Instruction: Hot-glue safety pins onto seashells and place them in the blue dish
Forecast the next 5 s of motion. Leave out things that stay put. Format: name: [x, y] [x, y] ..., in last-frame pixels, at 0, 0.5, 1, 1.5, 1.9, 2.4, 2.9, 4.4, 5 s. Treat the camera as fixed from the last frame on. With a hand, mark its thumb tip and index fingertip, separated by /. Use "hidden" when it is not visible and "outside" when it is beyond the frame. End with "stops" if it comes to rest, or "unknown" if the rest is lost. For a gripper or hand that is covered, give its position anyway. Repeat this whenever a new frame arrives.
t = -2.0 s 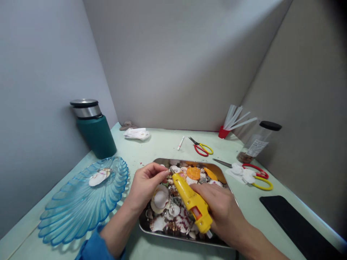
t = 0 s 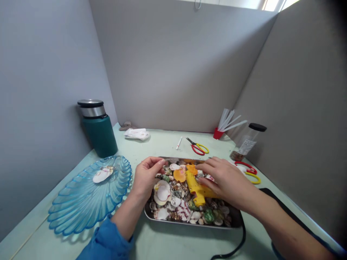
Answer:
yellow hot glue gun: [195, 186] [198, 193] stops
metal safety pin: [165, 160] [161, 156] [160, 154] [168, 157] [176, 163] [178, 165] [180, 166] [184, 165] [185, 171]
small white seashell: hidden hidden hidden [183, 166] [182, 171] [183, 170] [182, 174] [183, 171] [185, 176]
left hand: [165, 160]/[164, 162] [161, 158]/[158, 158] [158, 157]/[155, 157] [164, 159]/[162, 159] [173, 166]/[171, 165] [175, 167]/[173, 166] [176, 169]/[176, 167] [185, 175]/[183, 166] [188, 182]/[187, 169]
right hand: [200, 177]/[196, 171] [167, 171]/[167, 171] [159, 176]/[161, 175] [189, 170]/[183, 162] [186, 176]/[181, 167] [191, 176]/[186, 173] [190, 179]/[185, 176] [193, 177]/[191, 173] [193, 177]/[190, 175]

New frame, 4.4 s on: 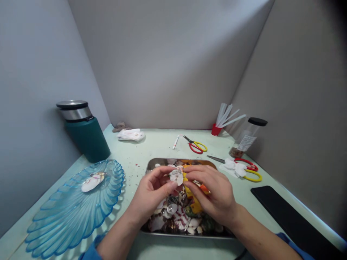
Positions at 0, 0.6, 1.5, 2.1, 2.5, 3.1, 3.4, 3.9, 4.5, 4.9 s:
metal safety pin: [178, 170] [179, 177] [181, 180] [181, 180] [180, 180] [179, 178] [178, 179] [177, 181] stops
small white seashell: [177, 177] [179, 183] [180, 183] [180, 183] [179, 183] [179, 184] [178, 186] [177, 188] stops
left hand: [178, 182]/[177, 171] [182, 189]/[182, 174] [183, 189]/[181, 177] [182, 189]/[181, 177] [183, 190]/[180, 178] [179, 182]/[181, 173] [179, 182]/[181, 176] [178, 183]/[179, 179] stops
right hand: [188, 183]/[185, 180] [188, 183]/[184, 181] [187, 184]/[188, 187] [188, 184]/[189, 189] [188, 183]/[189, 187] [187, 182]/[186, 184] [187, 183]/[186, 184] [186, 186]/[186, 189] stops

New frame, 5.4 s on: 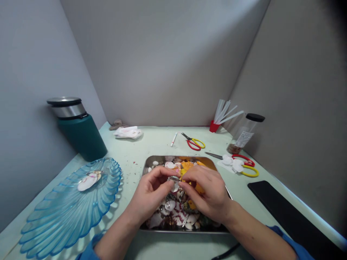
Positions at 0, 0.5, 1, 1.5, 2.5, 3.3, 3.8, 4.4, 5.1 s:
right hand: [183, 183]/[183, 184] [182, 185]/[181, 184] [183, 185]/[182, 184] [183, 183]/[181, 183] [182, 185]/[181, 186] [178, 188]/[179, 174] [177, 191]/[178, 177] [185, 180]/[181, 179] [185, 184]/[182, 184]

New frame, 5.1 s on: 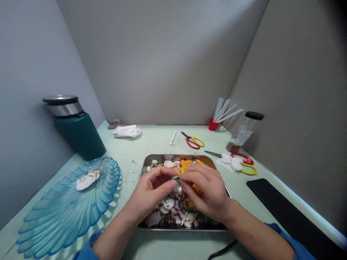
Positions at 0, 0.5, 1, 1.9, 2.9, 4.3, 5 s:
small white seashell: [178, 186] [177, 183] [177, 183] [176, 183] [174, 186] [176, 178] [176, 179]
left hand: [178, 182]/[177, 175] [179, 185]/[177, 177] [180, 186]/[178, 177] [180, 187]/[178, 177] [173, 178]/[176, 176] [170, 175]/[174, 169] [172, 174]/[173, 170]
right hand: [184, 182]/[180, 182] [184, 182]/[180, 182] [184, 183]/[180, 182] [184, 184]/[180, 183] [181, 185]/[179, 181] [178, 185]/[176, 173] [178, 188]/[180, 171]

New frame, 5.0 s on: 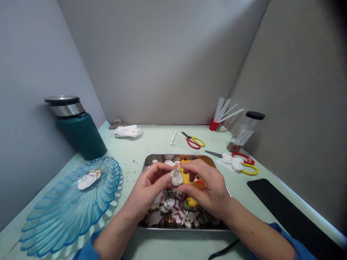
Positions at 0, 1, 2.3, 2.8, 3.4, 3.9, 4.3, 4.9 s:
metal safety pin: [175, 171] [177, 178] stops
small white seashell: [177, 178] [178, 185] stops
left hand: [172, 174]/[174, 169] [177, 182]/[178, 175] [182, 188]/[179, 177] [180, 184]/[179, 174] [176, 179]/[178, 171] [180, 185]/[179, 174] [176, 178]/[179, 176] [176, 178]/[178, 174]
right hand: [179, 188]/[180, 171] [184, 181]/[183, 181] [184, 180]/[185, 183] [185, 178]/[183, 181] stops

